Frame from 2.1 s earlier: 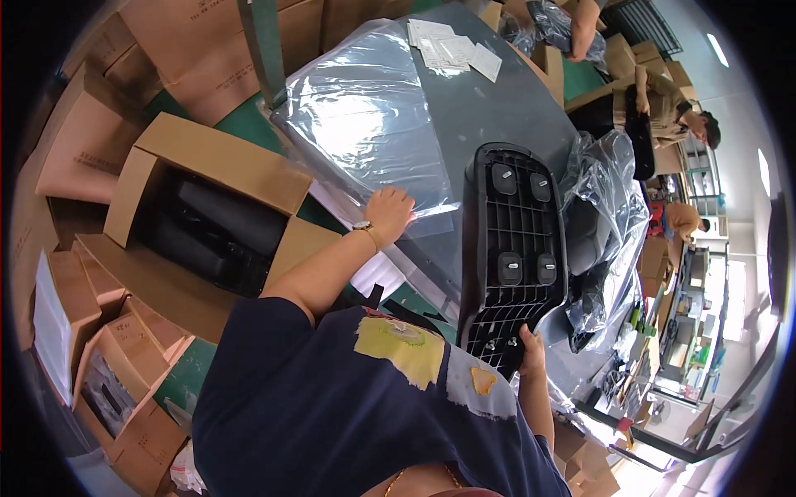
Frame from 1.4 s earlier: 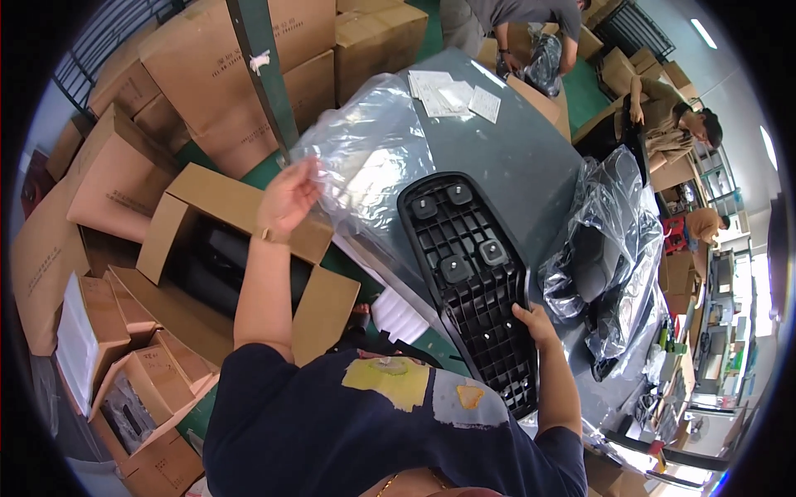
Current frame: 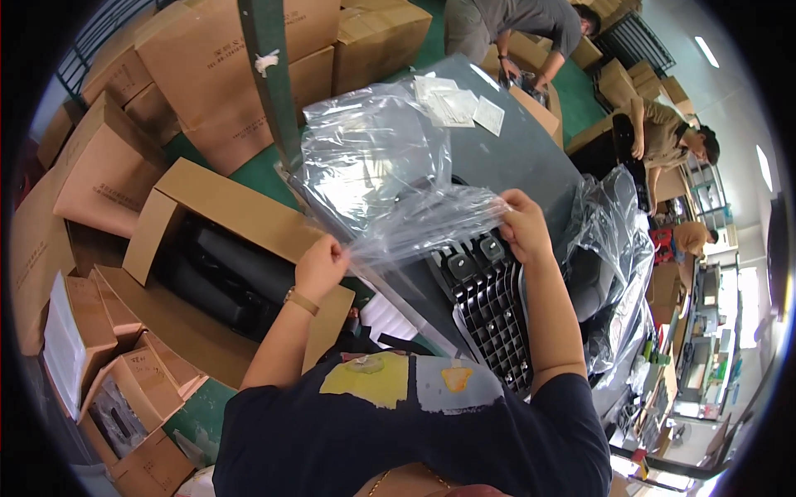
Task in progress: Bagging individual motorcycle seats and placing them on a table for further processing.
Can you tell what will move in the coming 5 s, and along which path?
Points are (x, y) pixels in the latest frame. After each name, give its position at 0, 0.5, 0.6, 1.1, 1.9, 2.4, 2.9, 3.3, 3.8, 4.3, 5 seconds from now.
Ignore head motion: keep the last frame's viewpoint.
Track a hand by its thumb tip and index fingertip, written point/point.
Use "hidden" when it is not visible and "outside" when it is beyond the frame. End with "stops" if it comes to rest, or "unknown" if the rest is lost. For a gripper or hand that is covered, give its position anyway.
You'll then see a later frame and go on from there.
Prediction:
black motorcycle seat: (483, 288) (483, 288) (483, 288) (483, 252) (468, 269) (550, 315) (580, 270) (616, 379) (626, 376) (622, 368) (622, 368)
clear plastic bag: (398, 199) (415, 110) (392, 145) (447, 148) (507, 285) (536, 295) (543, 231) (609, 375) (625, 381) (622, 368) (622, 368)
black motorcycle seat: (243, 261) (243, 261) (243, 261) (243, 261) (243, 261) (243, 261) (243, 261) (243, 261) (243, 261) (243, 261) (255, 272)
left hand: (346, 249)/(338, 251) (377, 164)/(372, 163) (396, 187)/(388, 186) (443, 184)/(437, 169) (440, 370)/(457, 364) (484, 319)/(524, 300) (596, 137)/(582, 88) (677, 354)/(675, 319) (520, 317)/(516, 310) (359, 298)/(360, 301) (292, 312)/(285, 318)
right hand: (499, 201)/(502, 199) (485, 140)/(477, 133) (466, 175)/(461, 168) (512, 167)/(517, 178) (451, 388)/(459, 371) (531, 380)/(516, 363) (506, 384)/(536, 357) (521, 444)/(525, 417) (592, 425)/(591, 414) (600, 412)/(604, 412) (438, 287)/(446, 280)

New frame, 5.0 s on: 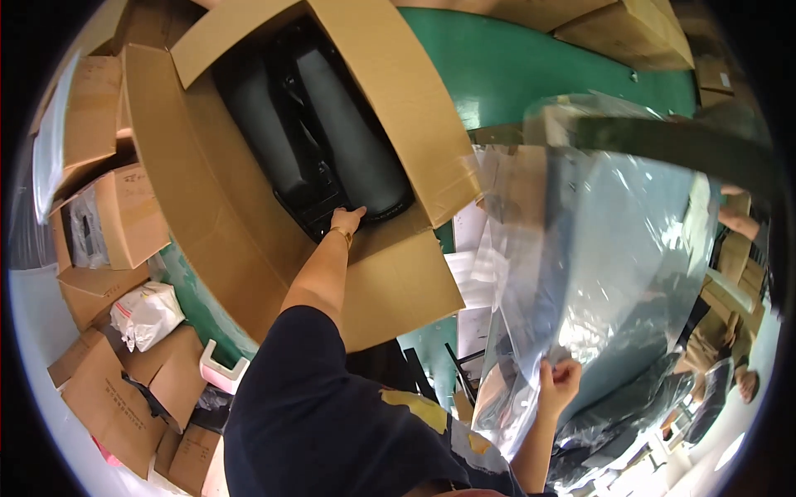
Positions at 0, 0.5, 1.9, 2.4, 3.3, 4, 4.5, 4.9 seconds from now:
black motorcycle seat: (348, 137) (352, 134) (488, 296) (609, 437) (534, 423) (526, 412) (534, 399) (538, 352)
clear plastic bag: (645, 413) (645, 413) (645, 413) (645, 413) (645, 413) (636, 308) (643, 301) (672, 291)
left hand: (359, 211)/(345, 208) (369, 194)/(357, 206) (383, 440)/(423, 377) outside (519, 479)/(524, 484) (555, 345)/(554, 337) (601, 299)/(595, 294) (709, 274)/(689, 274)
right hand: (547, 364)/(558, 366) (552, 374)/(567, 382) (460, 465)/(527, 418) outside/(571, 484) (530, 464)/(529, 440) (516, 475)/(526, 450) (530, 470)/(537, 445) (565, 420)/(570, 400)

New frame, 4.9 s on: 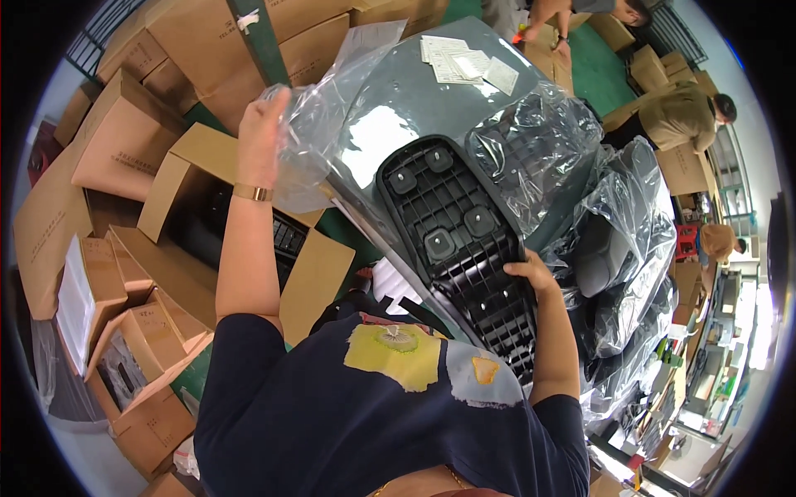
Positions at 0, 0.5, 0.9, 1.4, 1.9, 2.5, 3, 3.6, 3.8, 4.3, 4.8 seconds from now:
black motorcycle seat: (463, 255) (481, 247) (481, 247) (481, 247) (481, 247) (435, 200) (437, 197) (426, 207) (423, 208) (412, 195) (538, 179)
clear plastic bag: (323, 112) (368, 127) (381, 135) (316, 101) (376, 112) (406, 114) (409, 100) (414, 93) (417, 88) (439, 209) (549, 171)
left hand: (280, 98)/(279, 109) (442, 146)/(442, 137) (334, 187)/(327, 186) (263, 149)/(269, 149) (387, 181)/(379, 164) (373, 149)/(368, 132) (386, 138)/(378, 118) (413, 135)/(421, 125) (431, 124)/(433, 116) (471, 339)/(483, 326) (535, 289)/(520, 203)
right hand: (507, 269)/(500, 254) (439, 160)/(443, 114) (462, 117)/(459, 118) (413, 49)/(419, 46) (450, 142)/(461, 146) (477, 141)/(474, 147) (505, 330)/(500, 327) (469, 333)/(450, 321) (465, 339)/(466, 311) (462, 320)/(449, 311) (521, 322)/(524, 285)

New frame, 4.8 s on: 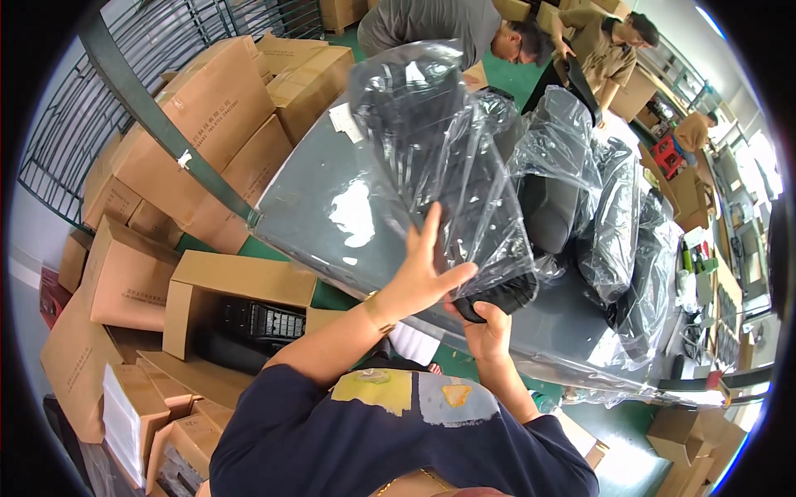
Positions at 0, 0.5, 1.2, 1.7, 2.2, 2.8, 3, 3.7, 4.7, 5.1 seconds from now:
black motorcycle seat: (448, 180) (510, 125) (449, 136) stops
clear plastic bag: (442, 168) (502, 111) (449, 136) stops
left hand: (471, 270)/(432, 207) (492, 155)/(522, 156) (373, 260)/(389, 263) outside outside (184, 496)/(178, 485) (180, 470)/(179, 464) (148, 448)/(158, 457) (154, 437)/(156, 438) (149, 436)/(151, 434)
right hand: (483, 307)/(475, 274) (503, 222)/(541, 180) (455, 183)/(463, 135) (408, 290)/(395, 268) (361, 370)/(348, 355) (233, 449)/(223, 441) (179, 422)/(177, 412) (114, 370)/(118, 352) (125, 387)/(121, 378) (142, 422)/(137, 421)

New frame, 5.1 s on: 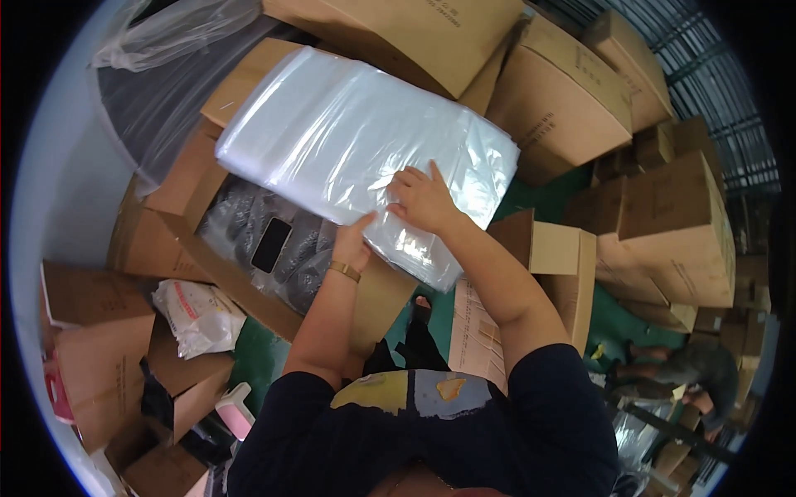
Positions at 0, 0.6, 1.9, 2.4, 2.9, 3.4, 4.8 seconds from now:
stack of clear plastic bags: (367, 155) (364, 171) (524, 462) outside (595, 473) (601, 466) (597, 452)
left hand: (373, 212)/(366, 199) (370, 227)/(367, 212) (490, 366)/(496, 355) outside/(587, 490) (616, 434)/(615, 429) (637, 426)/(642, 420) (615, 427)/(628, 413)
right hand: (403, 202)/(399, 184) (466, 247)/(463, 240) outside/(516, 493) outside outside outside/(555, 493) (556, 493)/(560, 490)

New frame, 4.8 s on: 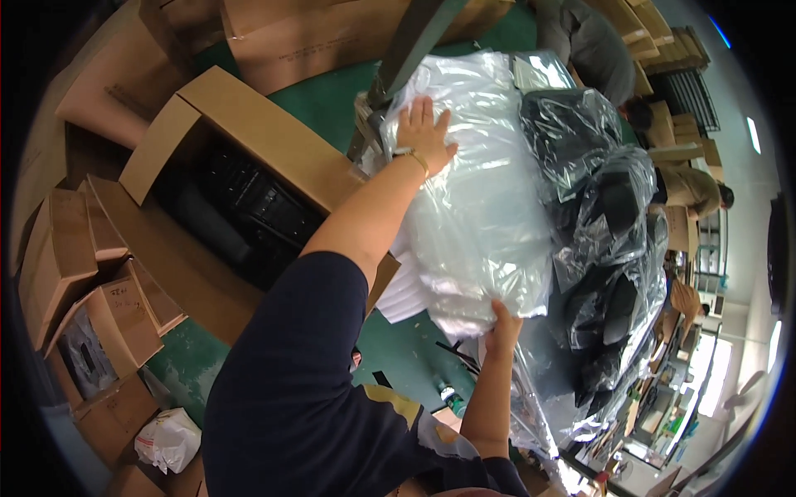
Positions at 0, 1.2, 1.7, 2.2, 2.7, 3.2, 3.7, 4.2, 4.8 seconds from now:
black motorcycle seat: (211, 226) (204, 227) (176, 213) (234, 269) (374, 355) (522, 394) (492, 342) (570, 379) (576, 368)
left hand: (453, 144)/(446, 110) (238, 264)/(255, 278) (181, 228)/(185, 226) (273, 406)/(268, 379) (372, 400)/(307, 310) (495, 371)/(503, 323) (445, 314)/(473, 284) (516, 295)/(508, 298) (509, 295)/(504, 280)
right hand: (495, 303)/(507, 290) (560, 303)/(574, 302) (557, 264)/(575, 243) (282, 246)/(267, 255) (428, 394)/(438, 331) (473, 429)/(493, 419) (536, 404)/(552, 394) (555, 408)/(557, 385) (557, 413)/(557, 386)

